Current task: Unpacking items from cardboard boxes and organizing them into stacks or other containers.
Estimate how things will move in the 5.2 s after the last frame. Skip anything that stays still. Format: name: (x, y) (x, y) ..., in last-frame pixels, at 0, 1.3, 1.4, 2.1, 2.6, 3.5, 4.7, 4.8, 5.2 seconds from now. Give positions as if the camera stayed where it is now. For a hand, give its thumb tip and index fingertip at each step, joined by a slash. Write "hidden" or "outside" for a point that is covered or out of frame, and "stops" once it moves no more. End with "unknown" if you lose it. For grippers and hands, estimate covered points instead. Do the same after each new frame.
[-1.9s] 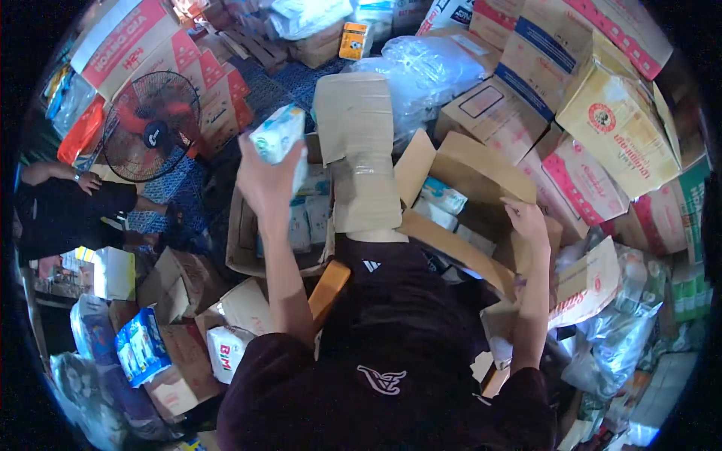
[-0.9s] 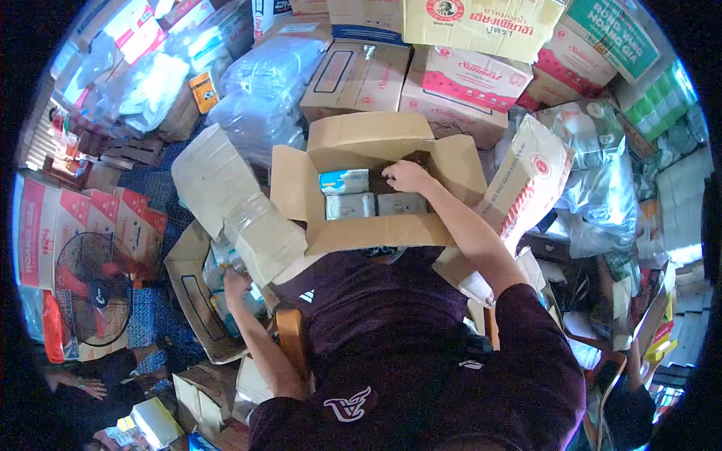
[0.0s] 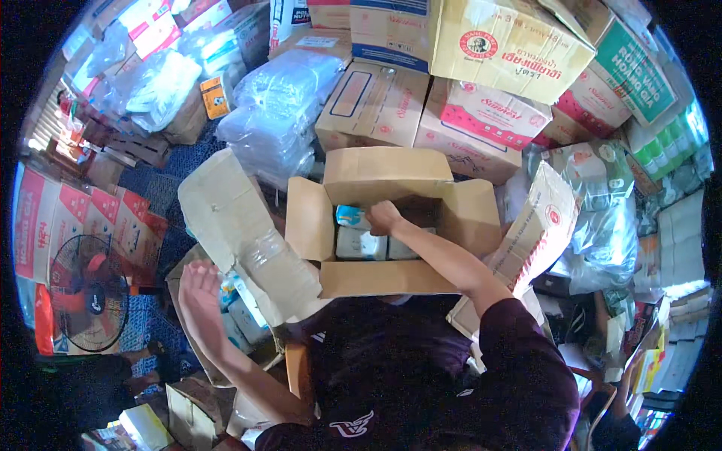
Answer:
white and blue wipes pack: (354, 216) (409, 212) (406, 217) (267, 261) (210, 329) (242, 302) (240, 311) stops
white and blue wipes pack: (406, 247) (406, 247) (406, 247) hidden hidden hidden (406, 224) (391, 217) (296, 279)
left hand: (182, 275)/(189, 264) (333, 264)/(345, 262) (364, 267)/(363, 253) (252, 264)/(245, 250) (202, 322)/(199, 332) (241, 301)/(234, 308) (217, 282)/(215, 281) (215, 275)/(214, 274) (294, 281)/(297, 262)
right hand: (376, 227)/(375, 218) (408, 211)/(401, 193) (407, 201)/(394, 194) (399, 189)/(390, 185) (402, 199)/(399, 194) (428, 222)/(427, 218) (410, 226)/(416, 208) (400, 221)/(402, 198) (324, 259)/(326, 252)

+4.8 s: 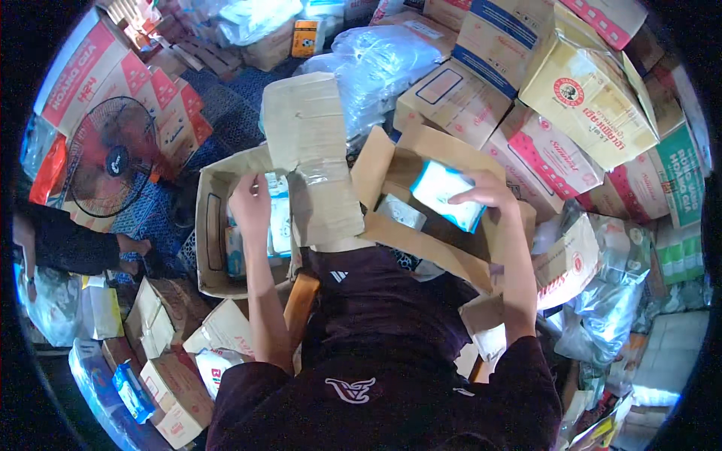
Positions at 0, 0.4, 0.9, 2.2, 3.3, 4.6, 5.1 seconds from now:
white and blue wipes pack: (449, 196) (370, 197) (217, 225) (238, 198) (234, 203) (239, 200) (232, 205)
white and blue wipes pack: (402, 212) (402, 212) (402, 212) (402, 212) (402, 212) (420, 207) (336, 165)
left hand: (265, 178)/(263, 178) (365, 200)/(368, 188) (217, 214)/(205, 233) (246, 223)/(242, 210) (260, 211)/(235, 209) (255, 207)/(239, 207) (273, 182)/(302, 168)
right hand: (454, 205)/(460, 188) (401, 192)/(395, 192) (397, 232)/(388, 222) (427, 209)/(429, 208) (420, 220)/(422, 211) (422, 202)/(437, 207) (392, 181)/(394, 156)

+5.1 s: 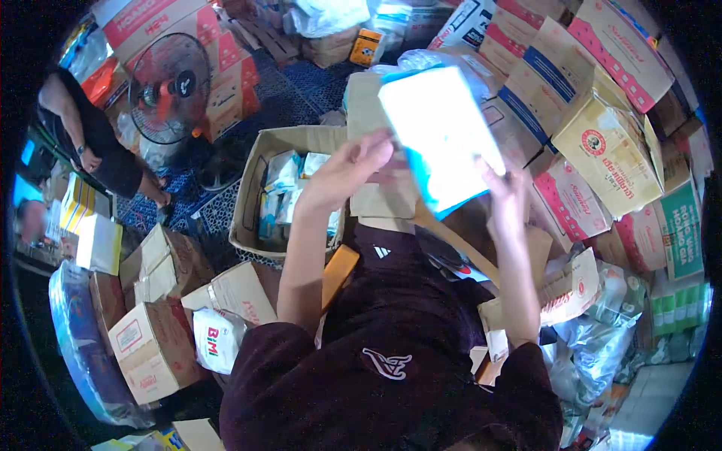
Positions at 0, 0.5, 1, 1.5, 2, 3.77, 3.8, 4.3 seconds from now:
white and blue wipes pack: (441, 138) (301, 147) (320, 163) (321, 164) (322, 164) (316, 163) (316, 162) (305, 163)
left hand: (383, 138)/(397, 139) (278, 146)/(293, 139) (314, 158)/(318, 166) (316, 165)/(317, 178) (315, 164)/(320, 178) (313, 169)/(315, 182) (312, 169)/(315, 182) (306, 172)/(311, 185)
right hand: (474, 163)/(471, 150) (452, 209)/(455, 186) (480, 235)/(479, 227) (466, 241)/(467, 232) (465, 239)/(466, 228) (455, 230)/(460, 234) (454, 228)/(459, 231) (447, 244)/(450, 247)

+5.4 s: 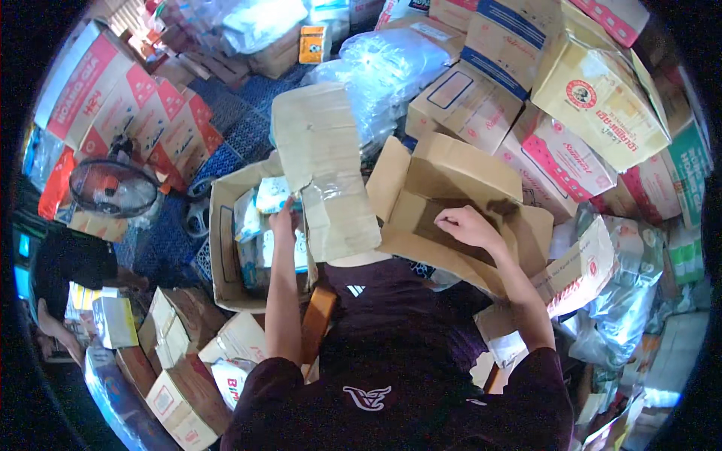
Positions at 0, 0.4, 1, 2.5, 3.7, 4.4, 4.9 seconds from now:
white and blue wipes pack: (247, 215) (247, 215) (247, 215) (247, 215) (252, 213) (265, 157) (463, 194)
white and blue wipes pack: (274, 194) (268, 203) (393, 198) (477, 224) (478, 221) (479, 230) (479, 230)
left hand: (288, 197)/(293, 207) (272, 198)/(281, 209) (375, 228)/(379, 250) (424, 245)/(425, 240) (251, 225)/(257, 226) (270, 202)/(287, 217) (460, 224)/(458, 233)
right hand: (443, 225)/(442, 222) (445, 228)/(443, 223) (477, 213)/(453, 217) (456, 237)/(459, 232) (462, 230)/(466, 230) (457, 205)/(447, 201) (482, 192)/(462, 185)

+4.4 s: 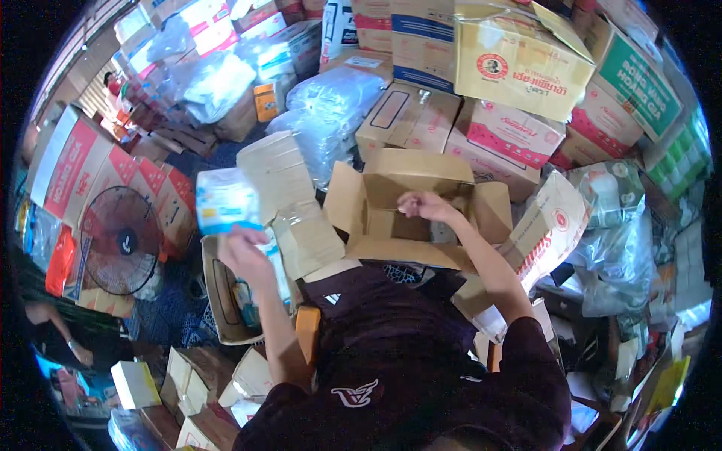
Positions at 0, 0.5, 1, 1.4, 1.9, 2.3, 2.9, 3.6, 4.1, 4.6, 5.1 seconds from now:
white and blue wipes pack: (262, 281) (262, 281) (262, 281) (262, 281) (262, 281) (262, 281) (260, 279) (256, 280) (225, 254) (373, 202) (407, 212)
white and blue wipes pack: (228, 201) (407, 192) (415, 218) (415, 230) stops
left hand: (237, 231)/(251, 241) (406, 218)/(409, 228) (414, 242)/(409, 244) (410, 241)/(408, 244) (283, 220)/(290, 220) (251, 280)/(247, 287) (278, 291)/(256, 290) (264, 279)/(256, 286) (231, 280)/(219, 264) (377, 225)/(367, 211) (328, 369)/(336, 365)
right hand: (407, 206)/(400, 206) (417, 185)/(403, 186) (408, 214)/(420, 198) (423, 248)/(424, 232) (415, 247)/(412, 242) (419, 249)/(413, 243) (434, 230)/(426, 219) (433, 234)/(429, 224) (434, 232)/(426, 224) (413, 222)/(395, 214) (408, 206)/(405, 206)

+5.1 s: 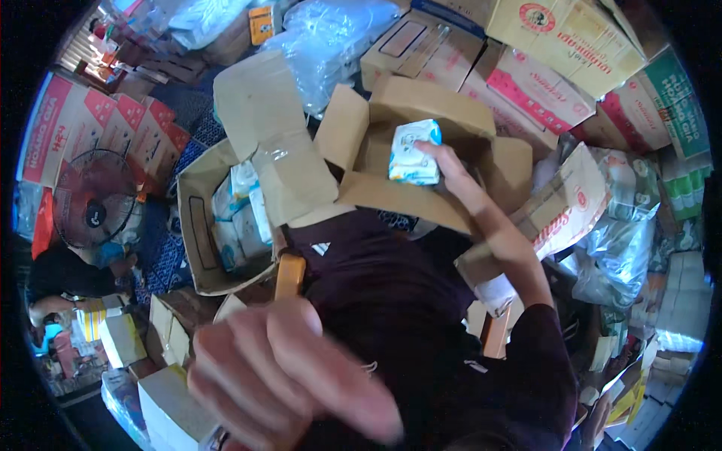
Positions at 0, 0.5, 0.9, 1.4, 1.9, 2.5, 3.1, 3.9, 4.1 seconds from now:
white and blue wipes pack: (262, 214) (262, 214) (262, 214) (262, 214) (262, 214) (262, 214) (263, 205) (256, 215) (238, 215)
white and blue wipes pack: (415, 152) (419, 158) (419, 158) (419, 158) (409, 149) (390, 154) stops
left hand: (327, 429)/(333, 395) outside/(394, 416) outside/(358, 426) (306, 449)/(356, 379) (190, 192)/(222, 206) (274, 217)/(277, 223) (271, 212)/(259, 209) (264, 209)/(258, 216) (243, 202)/(236, 216)
right hand: (418, 146)/(412, 146) (417, 155)/(417, 153) (415, 155)/(416, 151) (415, 155)/(417, 152) (417, 147)/(410, 146) (425, 173)/(423, 176) (428, 174)/(427, 176) (424, 180)/(422, 174) (428, 181)/(427, 176)

